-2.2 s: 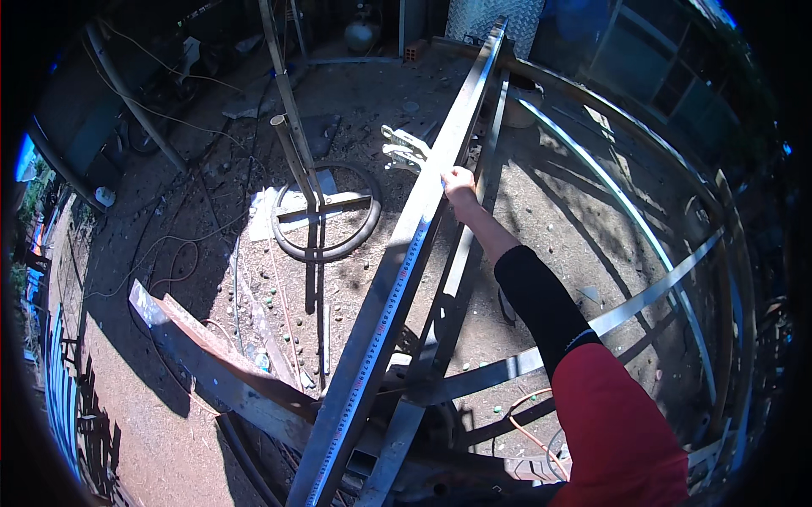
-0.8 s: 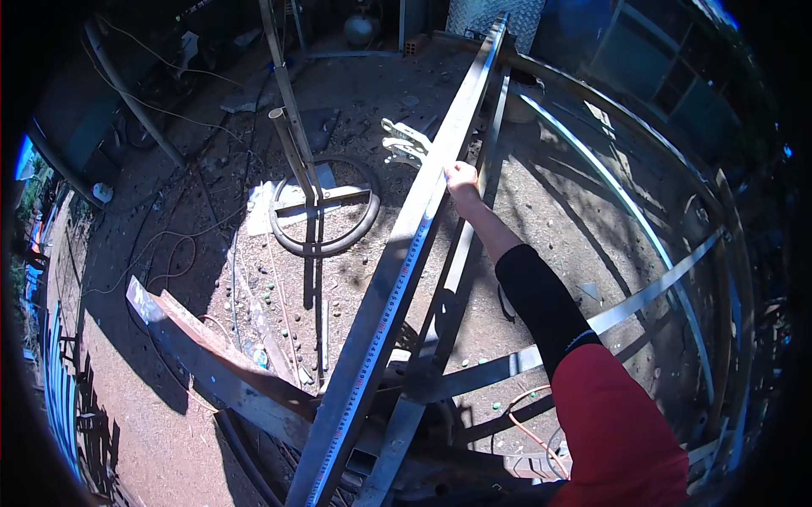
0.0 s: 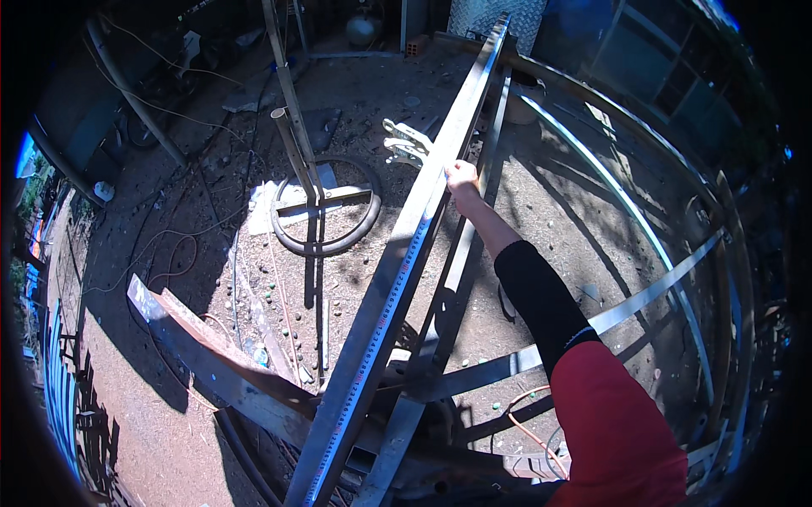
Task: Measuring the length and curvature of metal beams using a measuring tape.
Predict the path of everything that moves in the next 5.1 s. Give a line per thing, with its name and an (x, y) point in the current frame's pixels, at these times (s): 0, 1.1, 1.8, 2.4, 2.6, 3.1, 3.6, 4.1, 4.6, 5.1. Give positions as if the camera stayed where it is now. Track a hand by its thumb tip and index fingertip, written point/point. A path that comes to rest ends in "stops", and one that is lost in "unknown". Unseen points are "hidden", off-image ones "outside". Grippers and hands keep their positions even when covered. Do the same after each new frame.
measuring tape with orange and black case: (412, 259) (414, 260) (413, 262) (413, 267) (407, 275) (333, 439) (347, 454) (348, 456) (336, 486) (343, 474)
right hand: (446, 166)/(445, 174) (449, 168)/(446, 176) (449, 170)/(448, 179) (439, 196)/(440, 209) (432, 215)/(435, 225) (377, 347)/(367, 335) (367, 410)/(354, 404) (441, 465)/(419, 473) (352, 446)/(341, 447) (365, 422)/(361, 422)

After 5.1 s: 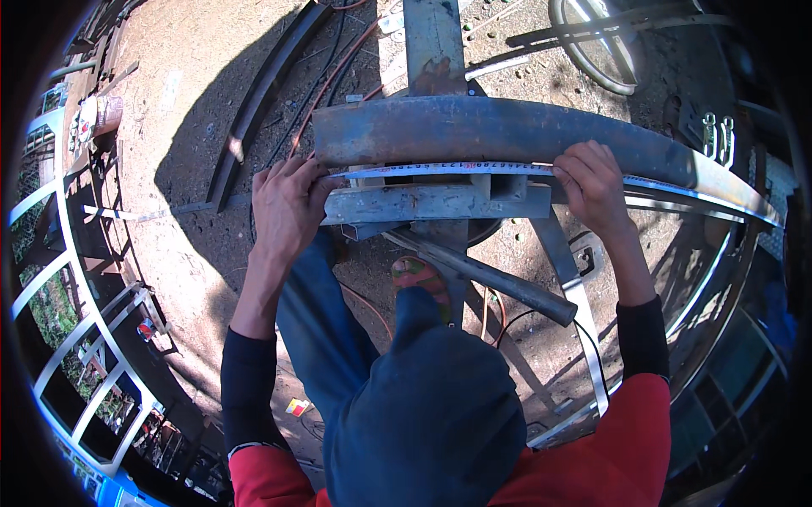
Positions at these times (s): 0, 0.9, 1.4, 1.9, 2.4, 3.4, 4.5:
measuring tape with orange and black case: (469, 167) (494, 168) (502, 167) (506, 170) (491, 171) (489, 164) (610, 176)
left hand: (336, 180)/(324, 173) (429, 182)/(406, 179) (473, 195)/(439, 178) (468, 197)/(451, 179) (476, 190)/(456, 182) (471, 169)/(468, 165) (457, 187)/(447, 168)
right hand: (561, 172)/(565, 168) (560, 170)/(561, 167) (556, 170)/(560, 165) (551, 171)/(558, 167) (525, 171)/(546, 171) (506, 164)/(538, 169) (494, 173)/(524, 173)

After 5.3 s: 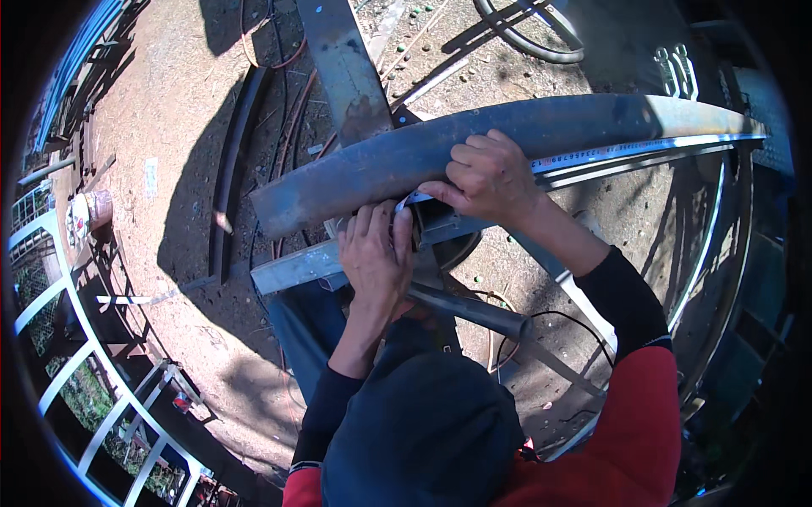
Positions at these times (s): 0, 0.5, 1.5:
measuring tape with orange and black case: (414, 199) (399, 219) (397, 215)
long round steel pipe: (469, 309) (469, 309) (339, 315)
left hand: (403, 213)/(395, 203) (332, 266)/(329, 256) (366, 302)/(354, 315)

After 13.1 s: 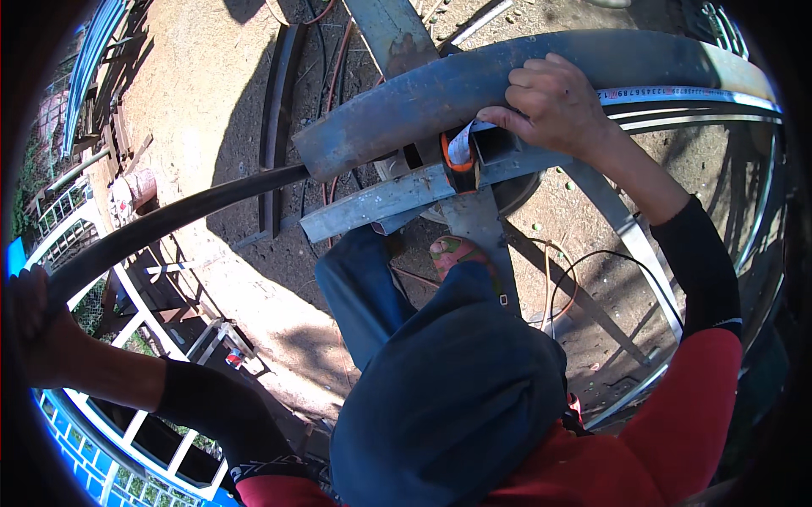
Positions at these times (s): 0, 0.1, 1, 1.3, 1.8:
long round steel pipe: hidden hidden (152, 220) (147, 246) (177, 260)

